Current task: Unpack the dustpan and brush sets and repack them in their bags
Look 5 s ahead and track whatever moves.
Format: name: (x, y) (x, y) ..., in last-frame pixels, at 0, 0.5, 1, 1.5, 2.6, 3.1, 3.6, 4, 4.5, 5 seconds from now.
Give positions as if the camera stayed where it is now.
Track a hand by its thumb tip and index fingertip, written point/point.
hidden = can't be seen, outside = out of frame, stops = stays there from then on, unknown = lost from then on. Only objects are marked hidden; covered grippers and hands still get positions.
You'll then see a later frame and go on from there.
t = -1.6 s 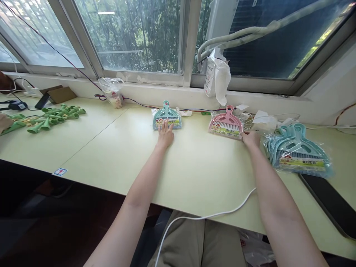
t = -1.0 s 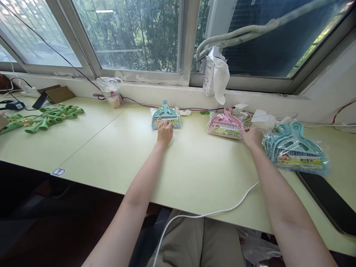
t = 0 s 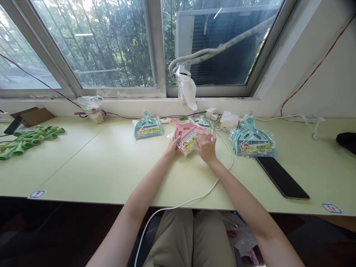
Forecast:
pink dustpan: (186, 136) (183, 134) (188, 135) (187, 140) (212, 130) (192, 136) (188, 137) (185, 138) (191, 141) (188, 141)
pink hand brush with white bristles: (185, 134) (181, 132) (187, 134) (185, 138) (210, 128) (189, 133) (188, 134) (187, 135) (193, 140) (193, 141)
yellow-green paper label: (191, 142) (188, 141) (193, 143) (195, 143) (219, 132) (200, 137) (214, 152) stops
clear plastic bag: (187, 137) (184, 138) (189, 140) (187, 141) (178, 144) (170, 142) stops
left hand: (183, 137)/(182, 131) (172, 130)/(176, 129) (173, 132)/(181, 135) unknown
right hand: (196, 141)/(193, 138) (195, 139)/(194, 143) (197, 140)/(200, 138) (199, 138)/(200, 136) (223, 132)/(225, 130) (204, 136)/(206, 134) (213, 138)/(213, 132) (186, 147)/(186, 142) (192, 144)/(195, 140) (192, 142)/(195, 140)

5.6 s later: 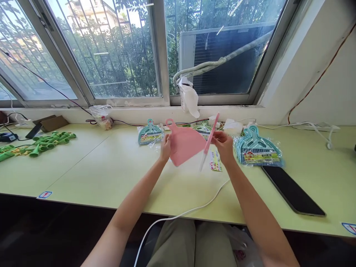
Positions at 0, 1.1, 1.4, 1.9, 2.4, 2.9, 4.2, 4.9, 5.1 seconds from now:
pink dustpan: (184, 145) (187, 165) (187, 165) (186, 165) (187, 165) (187, 165) (190, 169) stops
pink hand brush with white bristles: (209, 142) (213, 164) (213, 164) (212, 163) (211, 147) (205, 145) (188, 166) stops
left hand: (171, 134)/(173, 140) (174, 147)/(179, 145) (174, 148)/(179, 147) (176, 150)/(181, 148) (175, 149)/(180, 148) (176, 151)/(182, 149) (187, 157)/(185, 145) (189, 155)/(186, 158) (190, 156)/(188, 159)
right hand: (208, 137)/(210, 136) (212, 152)/(215, 153) (212, 152)/(215, 155) (209, 156)/(214, 154) (213, 142)/(216, 142) (207, 143)/(207, 140) (190, 156)/(192, 149) (190, 153)/(194, 142) (191, 152)/(194, 144)

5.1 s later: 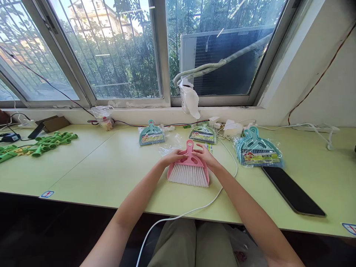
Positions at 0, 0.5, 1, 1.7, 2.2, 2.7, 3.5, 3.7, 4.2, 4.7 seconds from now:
pink dustpan: (189, 168) (189, 169) (189, 169) (189, 168) (193, 173) (193, 173) (193, 175) stops
pink hand brush with white bristles: (189, 165) (189, 167) (190, 166) (189, 166) (193, 171) (193, 170) (193, 173) stops
left hand: (190, 157)/(188, 159) (191, 158)/(190, 158) (192, 158)/(189, 158) (191, 156)/(186, 158) (196, 161)/(195, 161) (196, 161)/(197, 159) (196, 162)/(196, 163) (196, 162)/(196, 164) (198, 163)/(196, 165) (196, 162)/(193, 165)
right hand: (191, 152)/(194, 145) (189, 155)/(187, 153) (189, 155)/(189, 153) (189, 153)/(189, 153) (191, 150)/(191, 151) (192, 150)/(192, 151) (195, 148)/(195, 149) stops

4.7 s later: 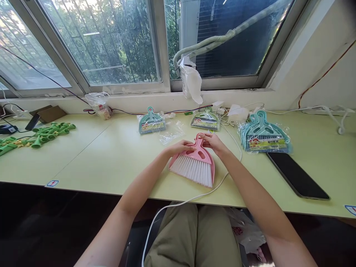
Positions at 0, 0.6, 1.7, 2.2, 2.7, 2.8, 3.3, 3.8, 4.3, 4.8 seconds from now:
pink dustpan: (195, 163) (194, 163) (192, 157) (193, 157) (195, 144) (193, 142) (186, 134) stops
pink hand brush with white bristles: (195, 161) (194, 162) (192, 155) (193, 155) (194, 142) (192, 140) (185, 132) stops
yellow-green paper label: (213, 135) (213, 135) (213, 135) (213, 135) (213, 135) (211, 136) (205, 142) (217, 129) (194, 136) (195, 137)
left hand: (198, 150)/(195, 152) (198, 149)/(196, 152) (195, 144)/(192, 148) (194, 145)/(191, 148) (190, 141)/(189, 139) (188, 139)/(187, 136) (182, 135)/(179, 129) (183, 135)/(179, 129) (186, 135)/(181, 130) (186, 136)/(181, 131)
right hand: (198, 135)/(197, 137) (197, 136)/(197, 137) (193, 146)/(193, 146) (192, 146)/(192, 144) (208, 145)/(206, 139) (204, 144)/(203, 140) (202, 143)/(200, 140) (216, 125)/(216, 125) (189, 142)/(193, 132) (193, 139)/(193, 134)

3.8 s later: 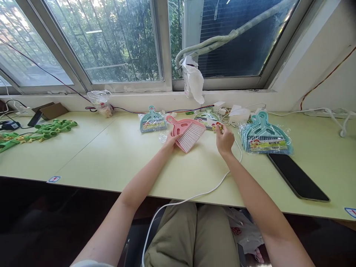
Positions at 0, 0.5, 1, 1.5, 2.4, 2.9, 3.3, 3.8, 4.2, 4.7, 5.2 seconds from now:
pink dustpan: (186, 133) (186, 134) (187, 134) (186, 134) (186, 133) (188, 133) (190, 133) (192, 132) (201, 131) (200, 132) (193, 137)
pink hand brush with white bristles: (185, 132) (185, 132) (186, 133) (185, 132) (185, 131) (187, 131) (189, 132) (190, 131) (200, 129) (198, 131) (191, 136)
yellow-green paper label: (218, 128) (195, 135) (196, 137) (195, 136) (193, 136) (193, 135) (196, 136) (198, 135) (205, 133) (203, 135) (199, 138)
clear plastic bag: (164, 137) (164, 137) (164, 137) (164, 137) (164, 137) (164, 137) (164, 137) (164, 137) (168, 134) (166, 139) (159, 143)
left hand: (184, 134)/(180, 128) (186, 134)/(182, 129) (187, 135)/(182, 130) (187, 135)/(182, 130) (186, 136)/(180, 130) (188, 137)/(182, 129) (190, 138)/(185, 128) (177, 129)/(181, 129) (183, 140)/(184, 135) (178, 139)/(183, 141) (178, 138)/(175, 135)
right hand: (217, 125)/(217, 125) (189, 142)/(194, 131) (194, 139)/(194, 134) (190, 141)/(192, 133) (190, 141)/(190, 133) (196, 135)/(210, 126) (194, 140)/(196, 137) (197, 139)/(200, 136) (204, 138)/(207, 135) (203, 138)/(206, 135) (199, 141)/(200, 137)

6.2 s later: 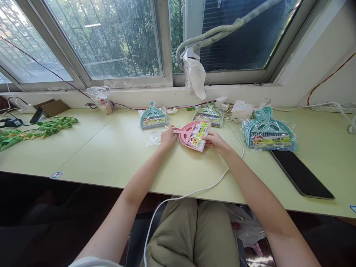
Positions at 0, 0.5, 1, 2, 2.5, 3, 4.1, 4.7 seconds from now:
pink dustpan: (193, 135) (194, 135) (196, 132) (203, 120) (197, 124) (191, 130) (196, 124) (195, 126)
pink hand brush with white bristles: (191, 134) (192, 134) (195, 131) (201, 119) (195, 123) (189, 128) (194, 123) (194, 125)
yellow-green paper label: (200, 136) (200, 135) (203, 132) (209, 125) (204, 127) (198, 131) (202, 127) (201, 131)
clear plastic bag: (158, 138) (159, 136) (158, 133) (169, 114) (163, 120) (173, 125) (186, 116) (189, 115)
left hand: (175, 135)/(174, 128) (171, 134)/(176, 132) (167, 133)/(170, 123) (170, 123)/(161, 116) (165, 121)/(159, 117) (169, 121)/(164, 116) (185, 126)/(174, 117) (194, 135)/(179, 116)
right hand: (201, 139)/(201, 135) (202, 138)/(201, 135) (204, 136)/(203, 133) (207, 129)/(209, 126) (203, 131)/(204, 127) (198, 134)/(199, 130) (201, 132)/(203, 128) (202, 131)/(205, 128)

